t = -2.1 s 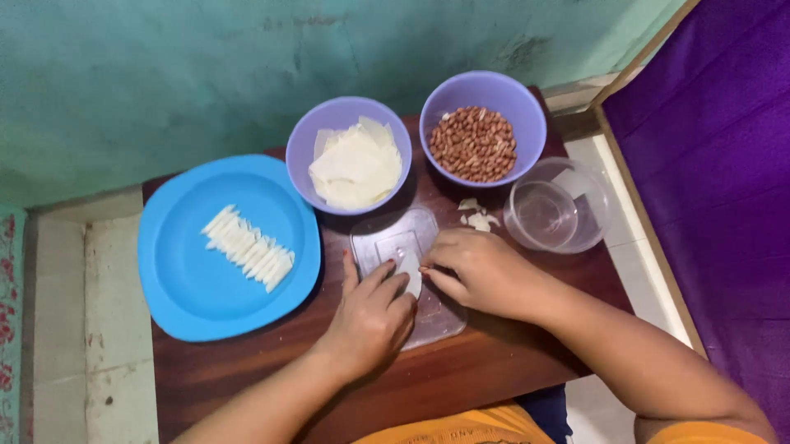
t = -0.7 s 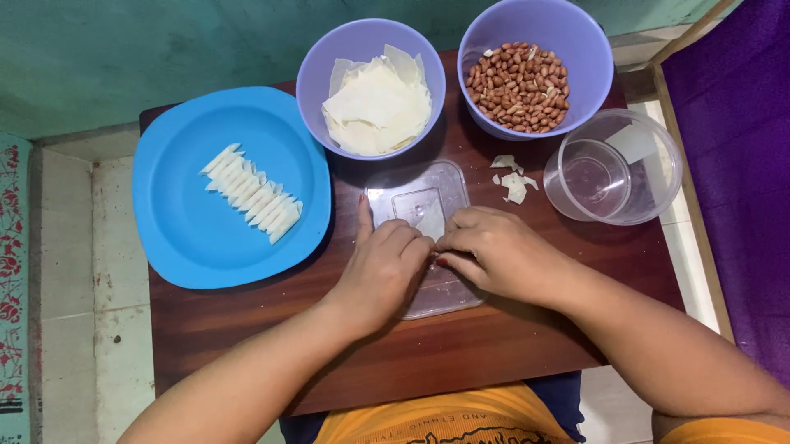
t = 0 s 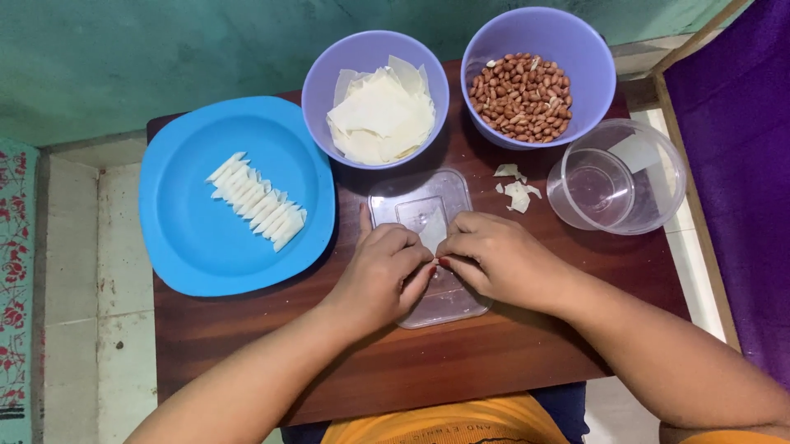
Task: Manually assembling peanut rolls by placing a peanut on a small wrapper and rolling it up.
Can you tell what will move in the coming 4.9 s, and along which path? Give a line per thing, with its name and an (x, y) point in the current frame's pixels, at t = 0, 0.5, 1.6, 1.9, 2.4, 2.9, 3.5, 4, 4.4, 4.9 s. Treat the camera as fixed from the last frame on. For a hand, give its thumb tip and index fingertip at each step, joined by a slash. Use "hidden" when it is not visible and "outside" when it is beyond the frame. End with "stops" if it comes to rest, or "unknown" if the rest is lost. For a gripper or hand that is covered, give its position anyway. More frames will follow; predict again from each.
right hand: (447, 261)/(443, 258) (443, 265)/(443, 258) (459, 250)/(448, 252) (461, 249)/(449, 252) (454, 251)/(446, 247) (446, 262)/(443, 248) (445, 259)/(447, 253) (456, 251)/(446, 246) (458, 252)/(447, 245) (448, 259)/(447, 247)

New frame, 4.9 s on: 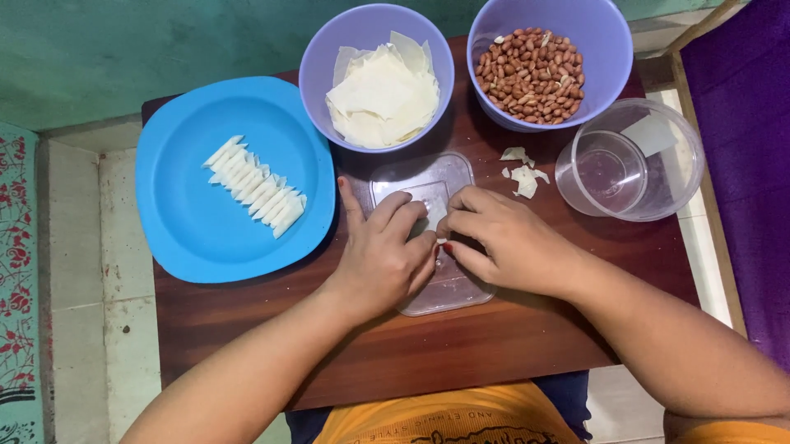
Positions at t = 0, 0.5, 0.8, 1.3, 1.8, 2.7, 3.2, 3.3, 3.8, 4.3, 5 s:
right hand: (451, 246)/(450, 234) (448, 243)/(452, 237) (460, 230)/(446, 223) (463, 234)/(444, 226) (459, 229)/(442, 221) (453, 235)/(444, 225) (464, 232)/(442, 221) (465, 233)/(444, 221) (450, 240)/(445, 223) (449, 239)/(448, 231) (461, 232)/(442, 224)

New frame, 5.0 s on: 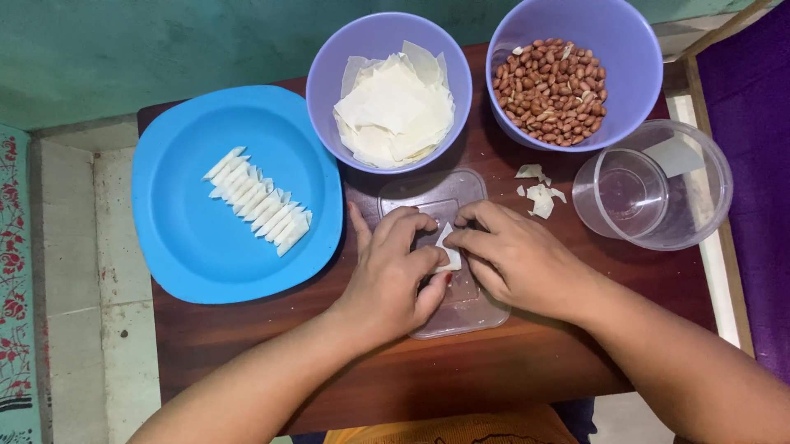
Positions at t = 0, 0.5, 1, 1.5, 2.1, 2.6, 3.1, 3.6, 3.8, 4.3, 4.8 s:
right hand: (473, 255)/(454, 245) (471, 256)/(455, 245) (472, 255)/(456, 246) (472, 256)/(456, 247) (472, 255)/(456, 248) (467, 251)/(455, 242) (455, 254)/(452, 234) (454, 252)/(452, 234) (458, 248)/(453, 234) (458, 267)/(461, 255) (457, 265)/(464, 256)

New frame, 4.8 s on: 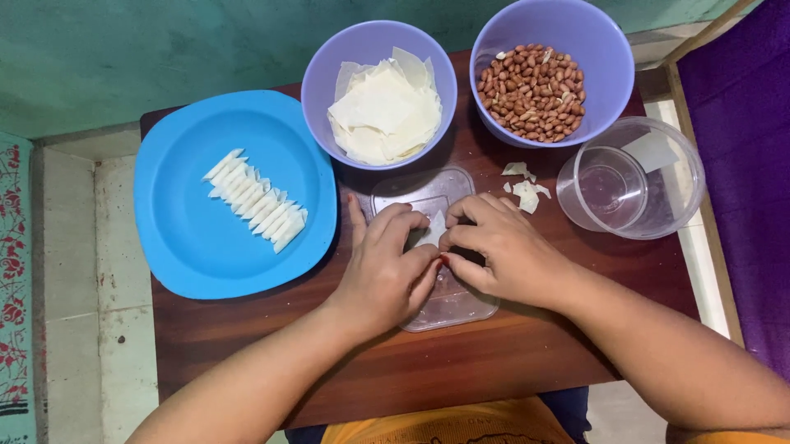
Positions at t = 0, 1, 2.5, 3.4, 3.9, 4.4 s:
left hand: (439, 261)/(435, 254) (435, 251)/(434, 246) (435, 253)/(432, 247) (435, 252)/(431, 246) (433, 248)/(430, 238) (430, 247)/(427, 236)
right hand: (448, 260)/(454, 251) (454, 251)/(445, 237) (446, 251)/(449, 243) (448, 250)/(449, 242) (446, 246)/(445, 238) (450, 257)/(442, 231)

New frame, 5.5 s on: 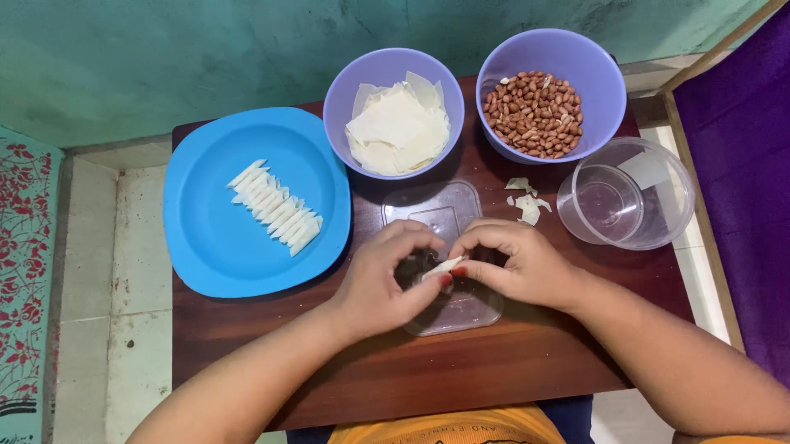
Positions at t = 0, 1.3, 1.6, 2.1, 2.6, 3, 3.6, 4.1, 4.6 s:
small white pastry wrapper: (443, 266) (218, 138) (239, 155) (246, 160) (247, 161) (245, 164) (242, 171) stops
left hand: (449, 275)/(448, 246) (218, 147)/(226, 144) (228, 164)/(242, 159) (237, 160)/(249, 161) (234, 160)/(242, 172) (235, 163)/(239, 183) (225, 161)/(238, 175) (299, 159)/(304, 150) (418, 152)/(406, 133)
right hand: (451, 267)/(454, 262) (466, 251)/(456, 256) (462, 254)/(456, 260) (459, 260)/(454, 267) (456, 264)/(455, 270) stops

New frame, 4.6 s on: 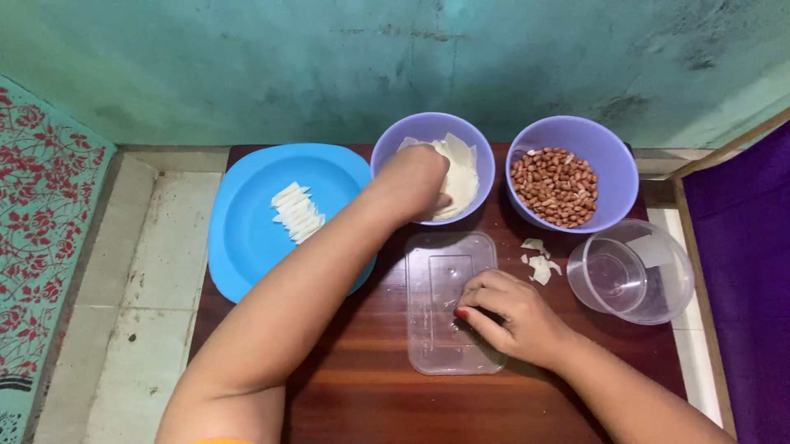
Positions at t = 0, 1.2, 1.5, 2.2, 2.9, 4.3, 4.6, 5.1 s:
small white pastry wrapper: hidden (450, 150) (435, 154) (431, 219) (441, 314) (450, 292) stops
left hand: (442, 199)/(433, 181) (452, 136)/(432, 157) (402, 169)/(421, 163) (434, 216)/(447, 182) (443, 322)/(444, 279) (421, 309)/(433, 306) (447, 331)/(446, 310) (449, 345)/(449, 316)
right hand: (461, 310)/(459, 310) (463, 313)/(462, 311) (463, 314)/(463, 313) (476, 303)/(471, 302) (448, 303)/(444, 295) (481, 279)/(466, 291) (483, 296)/(464, 302) (493, 298)/(466, 302)

